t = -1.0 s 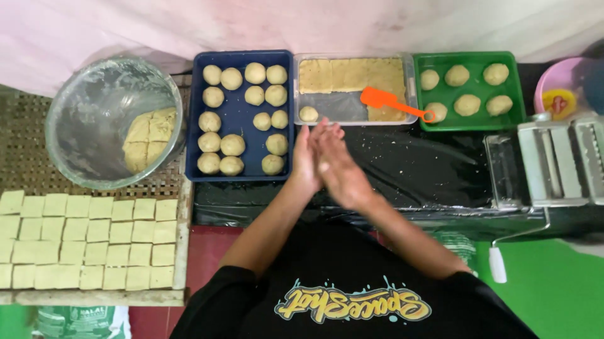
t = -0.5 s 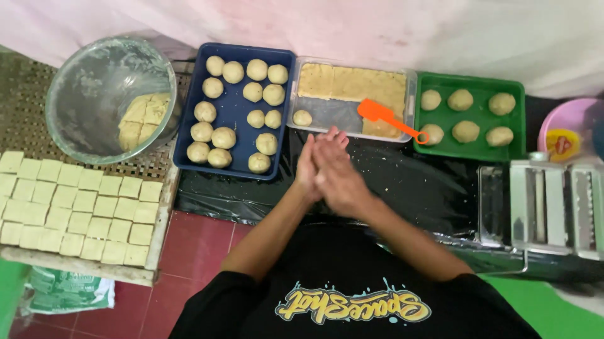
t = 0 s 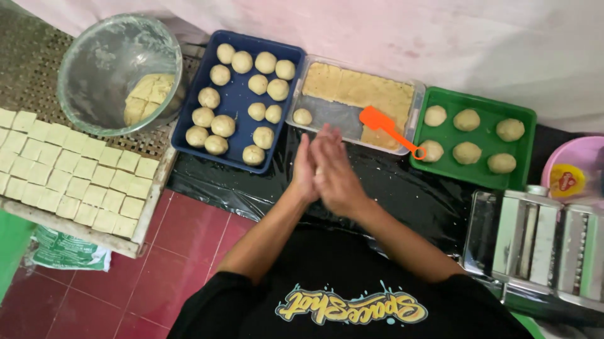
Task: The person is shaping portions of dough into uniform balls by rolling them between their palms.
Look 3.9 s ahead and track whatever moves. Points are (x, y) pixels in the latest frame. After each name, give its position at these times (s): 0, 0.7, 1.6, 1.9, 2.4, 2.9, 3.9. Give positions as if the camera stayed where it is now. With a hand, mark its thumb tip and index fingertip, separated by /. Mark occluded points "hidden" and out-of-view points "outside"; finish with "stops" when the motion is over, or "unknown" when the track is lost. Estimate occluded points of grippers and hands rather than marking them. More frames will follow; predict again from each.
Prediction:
small pale dough ball: hidden hidden hidden hidden (287, 170) (329, 118) (323, 123)
left hand: (302, 149)/(317, 129) (301, 138)/(326, 130) (285, 135)/(316, 128) (272, 130)/(298, 122) (270, 130)/(299, 127) (293, 159)/(301, 153) (306, 166)/(312, 158)
right hand: (324, 165)/(325, 137) (303, 152)/(305, 121) (280, 151)/(281, 119) (264, 173)/(264, 146) (276, 179)/(272, 155) (324, 127)/(326, 112) (325, 126)/(322, 113)

